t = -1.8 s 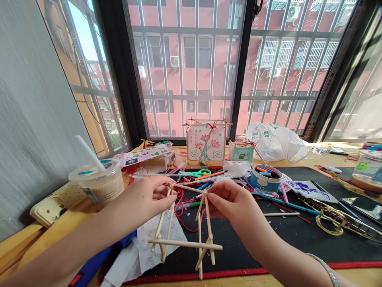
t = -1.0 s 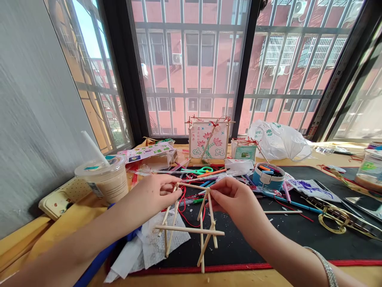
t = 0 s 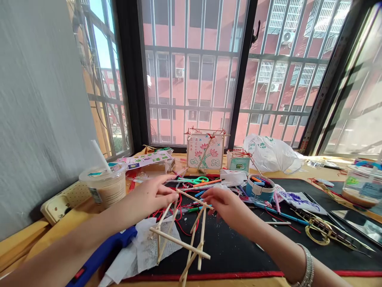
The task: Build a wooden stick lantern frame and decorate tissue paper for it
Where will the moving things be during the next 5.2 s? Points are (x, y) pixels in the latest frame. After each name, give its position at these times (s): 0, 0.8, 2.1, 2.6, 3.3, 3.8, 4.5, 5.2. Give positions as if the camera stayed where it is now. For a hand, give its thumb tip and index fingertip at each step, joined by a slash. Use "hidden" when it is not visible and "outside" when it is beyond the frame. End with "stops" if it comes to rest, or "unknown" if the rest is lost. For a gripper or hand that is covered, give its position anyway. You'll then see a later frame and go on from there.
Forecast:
wooden stick lantern frame: (182, 231) (188, 230) (196, 247) (193, 241) (197, 279) (200, 269) (196, 262) (196, 264)
left hand: (181, 193)/(176, 178) (159, 251)/(140, 270) (180, 285)/(188, 215) (174, 267)/(180, 259) outside (198, 281)/outside (203, 281)/outside (194, 282)/outside
right hand: (210, 201)/(201, 204) (209, 225)/(205, 233) (204, 230)/(205, 232) (224, 207)/(215, 205) outside/(207, 278) (219, 275)/(204, 268) (220, 268)/(208, 265) (219, 270)/(203, 249)

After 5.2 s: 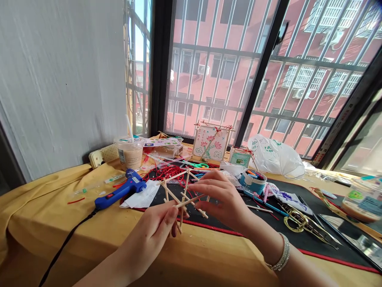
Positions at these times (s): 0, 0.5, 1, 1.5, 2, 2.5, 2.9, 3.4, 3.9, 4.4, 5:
left hand: (179, 207)/(184, 224) (178, 207)/(182, 225) (181, 206)/(183, 226) (176, 207)/(183, 224) (175, 206)/(183, 225) (174, 208)/(181, 226) (174, 209)/(182, 229) (177, 211)/(182, 230) (176, 207)/(183, 226) (157, 193)/(156, 205) (162, 183)/(167, 180)
right hand: (196, 203)/(188, 190) (209, 193)/(202, 191) (209, 192)/(201, 187) (209, 201)/(203, 193) (212, 192)/(200, 195) (211, 194)/(202, 201) (211, 194)/(201, 192) (212, 193)/(204, 193) (212, 191)/(203, 194) (217, 187)/(202, 185) (192, 167)/(183, 173)

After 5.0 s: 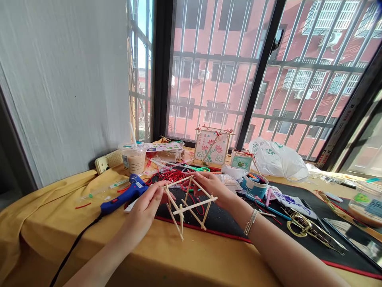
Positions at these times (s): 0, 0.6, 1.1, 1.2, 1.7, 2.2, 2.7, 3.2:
left hand: (164, 188)/(169, 185) (162, 188)/(170, 184) (165, 188)/(170, 187) (165, 188)/(170, 187) (167, 188)/(172, 185) (163, 189)/(169, 180) (155, 194)/(152, 177) (174, 236)/(175, 234)
right hand: (192, 172)/(184, 177) (192, 177)/(185, 179) (192, 177)/(186, 179) (192, 177)/(186, 179) (193, 175)/(189, 178) (195, 173)/(187, 174) (195, 185)/(189, 184) (204, 234)/(203, 236)

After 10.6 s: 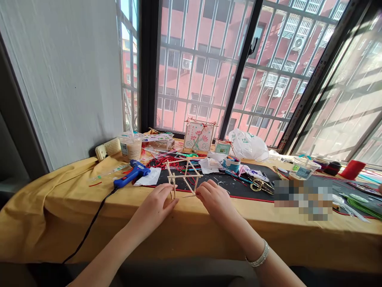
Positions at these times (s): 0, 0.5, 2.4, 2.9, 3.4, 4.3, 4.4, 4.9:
wooden stick lantern frame: (183, 178) (185, 179) (191, 181) (190, 183) stops
blue hot glue gun: (133, 174) (133, 174) hidden hidden hidden (198, 259) stops
loose wooden stick: hidden (215, 193) (224, 198) stops
left hand: (177, 198)/(178, 189) (173, 202)/(173, 195) (174, 194)/(175, 198) (185, 202)/(184, 208) (184, 203)/(187, 206) stops
right hand: (198, 194)/(198, 197) (221, 192)/(219, 194) unknown

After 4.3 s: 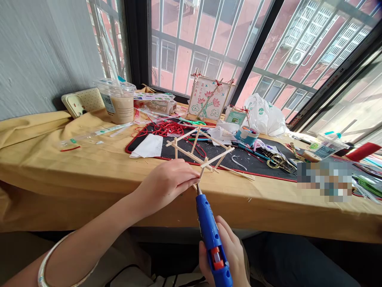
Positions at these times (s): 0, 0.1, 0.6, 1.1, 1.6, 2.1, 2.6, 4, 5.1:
blue hot glue gun: (211, 238) (212, 237) (211, 237) (212, 236) (244, 221) (228, 194) (224, 190) hidden (221, 190)
left hand: (198, 180)/(200, 182) (198, 180)/(200, 181) (197, 181)/(200, 182) (199, 181)/(201, 181) (195, 187)/(199, 182) (194, 180)/(194, 183) (195, 178)/(194, 181) (195, 178)/(192, 181) (197, 178)/(191, 179)
right hand: (208, 241)/(204, 243) (209, 241)/(205, 244) (208, 239)/(207, 247) (209, 238)/(208, 243) (220, 218)/(219, 212) (211, 189)/(204, 178) (207, 190)/(201, 179) unknown

